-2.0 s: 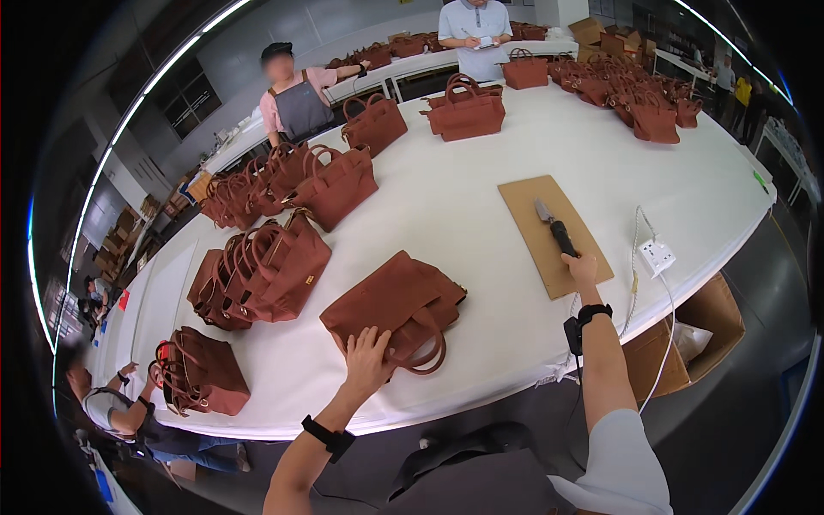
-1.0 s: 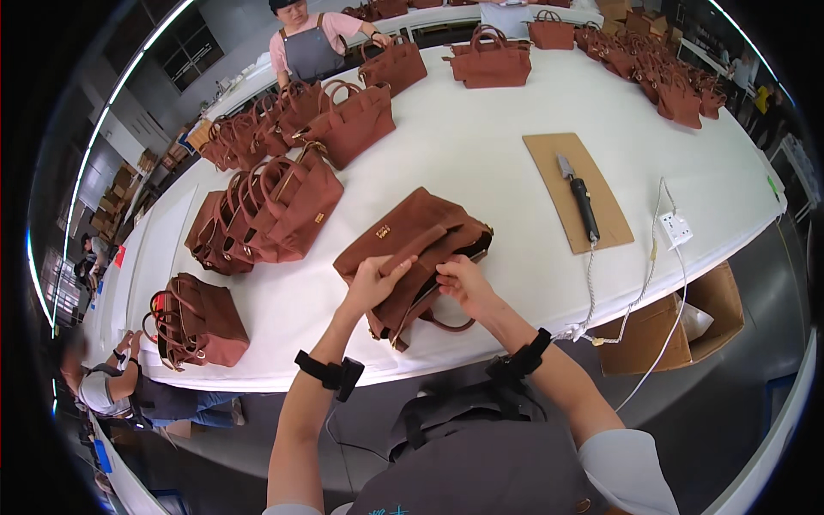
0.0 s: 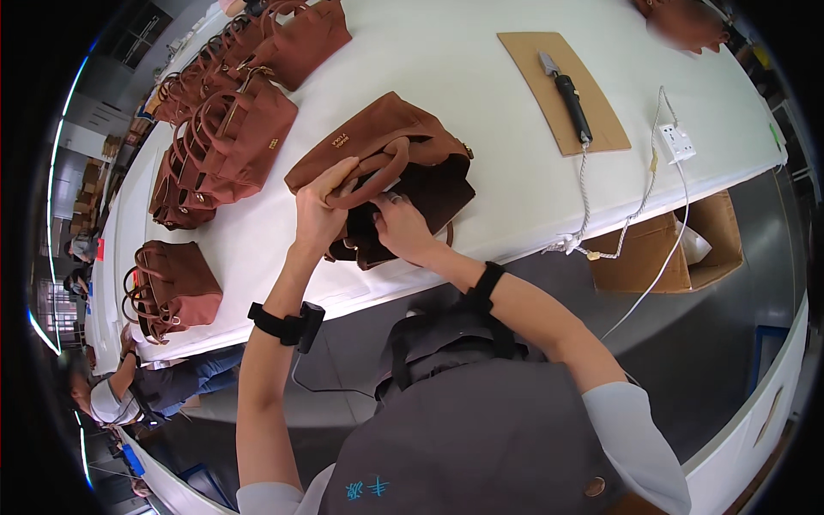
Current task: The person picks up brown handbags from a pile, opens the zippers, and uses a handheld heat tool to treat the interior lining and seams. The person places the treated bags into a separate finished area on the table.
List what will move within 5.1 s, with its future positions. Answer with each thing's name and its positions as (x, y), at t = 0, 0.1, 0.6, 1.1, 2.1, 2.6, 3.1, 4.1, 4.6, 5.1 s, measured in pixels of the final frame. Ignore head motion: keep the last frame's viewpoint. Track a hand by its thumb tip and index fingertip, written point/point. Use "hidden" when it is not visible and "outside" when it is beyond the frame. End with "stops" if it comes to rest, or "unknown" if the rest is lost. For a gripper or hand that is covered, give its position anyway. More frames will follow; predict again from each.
black-handled heat tool: (566, 99) (566, 99) (566, 99) (566, 99) (566, 92) (563, 211) (487, 189) (471, 202) (433, 246) (572, 167)
brown handbag: (384, 174) (392, 173) (384, 172) (393, 166) (401, 153) (390, 169) (393, 174) (392, 174) (380, 170) (163, 265)
left hand: (353, 179)/(354, 159) (354, 184)/(355, 161) (336, 191)/(334, 168) (332, 180)/(334, 160) (336, 177)/(339, 156) (343, 173)/(345, 153) (351, 179)/(356, 155) (357, 185)/(360, 163) (347, 183)/(349, 162) (202, 294)/(208, 293)
right hand: (378, 217)/(372, 202) (362, 222)/(356, 205) (348, 199)/(345, 193) (338, 243)/(334, 233) (569, 129)/(580, 119) (584, 257)/(581, 228) (509, 223)/(505, 183) (498, 240)/(490, 200) (483, 282)/(471, 241) (601, 229)/(593, 202)

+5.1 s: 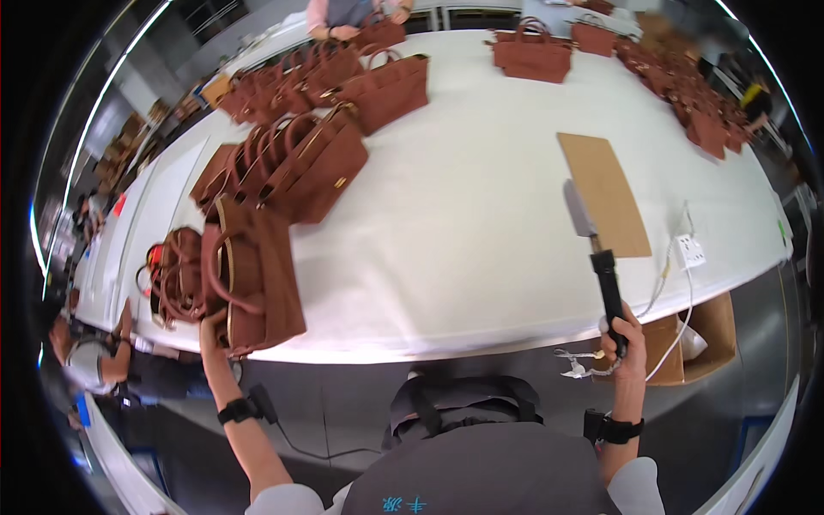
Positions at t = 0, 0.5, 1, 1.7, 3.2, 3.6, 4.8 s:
black-handled heat tool: (603, 268) (590, 228) (608, 191) (599, 199) stops
brown handbag: (252, 277) (234, 287) stops
brown handbag: (318, 167) (318, 167) (318, 167) (318, 167) (414, 211) (435, 241) (434, 239)
left hand: (227, 307)/(232, 307) (209, 313)/(208, 304) (193, 344)/(188, 347) (251, 219)/(246, 205) (380, 261)/(383, 251) (404, 219)/(396, 215) (417, 262)/(421, 233)
right hand: (617, 319)/(612, 297) (585, 257)/(587, 254) (599, 208)/(599, 212) (702, 133)/(718, 133) (452, 282)/(448, 277) (443, 262)/(444, 250) (417, 239)/(413, 240)

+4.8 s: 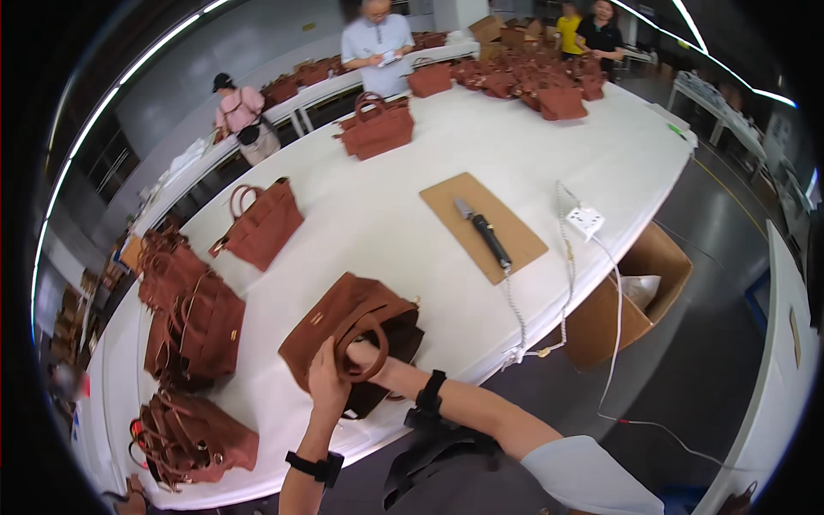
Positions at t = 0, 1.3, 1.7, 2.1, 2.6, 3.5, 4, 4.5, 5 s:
black-handled heat tool: (483, 232) (483, 232) (483, 232) (483, 232) (483, 232) (483, 232) (484, 264) (413, 329) (413, 337)
left hand: (342, 364)/(333, 339) (342, 363)/(339, 351) (317, 353)/(319, 336) (321, 350)/(324, 333) (315, 357)/(316, 340) (312, 346)/(313, 326) (314, 348)/(313, 328) (320, 349)/(321, 330) (325, 354)/(323, 334)
right hand: (335, 344)/(333, 346) (193, 264)/(196, 259) (369, 400)/(373, 396) (357, 378)/(340, 365) (355, 381)/(348, 372) (426, 288)/(425, 282) (501, 296)/(497, 285) (444, 350)/(435, 321) (446, 355)/(429, 329)

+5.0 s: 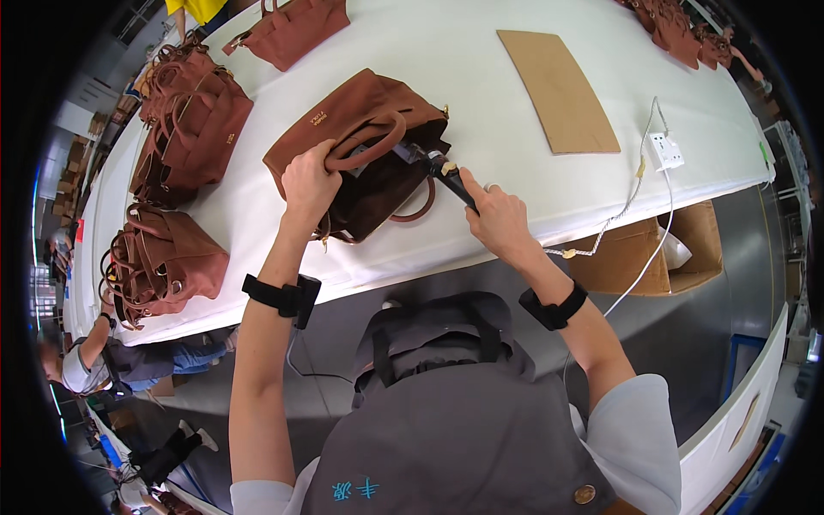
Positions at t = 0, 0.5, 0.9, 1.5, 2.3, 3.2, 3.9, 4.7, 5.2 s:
black-handled heat tool: (444, 173) (417, 202) (387, 238) (556, 98) (563, 94) stops
brown handbag: (359, 152) (358, 152) (358, 152) (204, 228) stops
brown handbag: (209, 129) (209, 129) (209, 129) (209, 129) (205, 123) (255, 92) (376, 97) (387, 154) (397, 144)
right hand: (475, 208)/(467, 170) (459, 235)/(441, 198) (439, 267)/(415, 228) (567, 136)/(571, 135) (574, 135)/(592, 122) (557, 162)/(569, 139) (467, 79)/(466, 64) (382, 7)/(367, 5) (407, 241)/(396, 220)

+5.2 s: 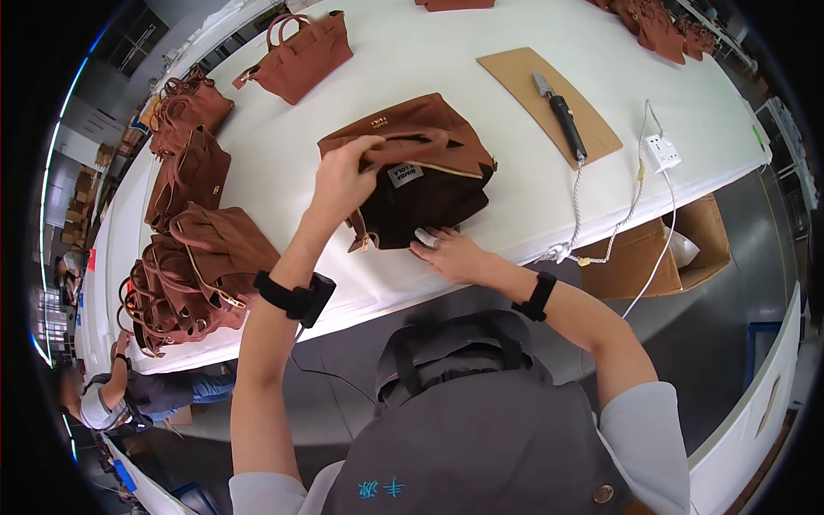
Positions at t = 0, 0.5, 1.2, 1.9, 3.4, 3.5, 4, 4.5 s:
black-handled heat tool: (561, 116) (561, 116) (561, 116) (561, 116) (472, 196) (451, 212) (430, 238) (436, 233)
left hand: (375, 162)/(379, 140) (357, 195)/(375, 164) (374, 172)/(382, 155) (368, 160)/(375, 145) (375, 175)/(380, 163) stops
right hand: (427, 263)/(415, 243) (365, 178)/(358, 186) (371, 223)/(372, 209) (444, 194)/(443, 176) (495, 239)/(491, 202) (484, 255)/(477, 216) (466, 275)/(458, 235) (469, 274)/(461, 235)

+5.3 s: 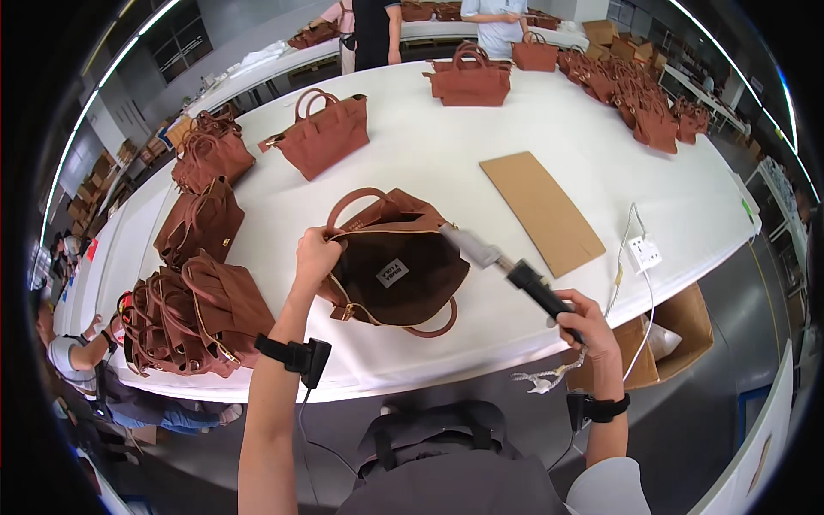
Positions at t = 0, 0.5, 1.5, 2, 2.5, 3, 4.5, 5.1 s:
black-handled heat tool: (525, 279) (565, 213) stops
brown handbag: (393, 261) (259, 265) stops
brown handbag: (322, 136) (322, 136) (322, 136) (322, 136) (322, 136) (340, 134) (381, 229) (390, 236)
left hand: (339, 245)/(339, 236) (239, 281)/(237, 286) (178, 287)/(179, 277) (158, 207)/(156, 197) (288, 137)/(290, 118) (336, 111)/(328, 115) (360, 278)/(360, 227) (362, 249)/(367, 233)
right hand: (559, 317)/(552, 297) (572, 231)/(571, 236) (407, 266)/(410, 235) (376, 274)/(366, 253) (370, 207)/(369, 192) (394, 196)/(398, 185) (365, 244)/(360, 246) (364, 284)/(365, 284)

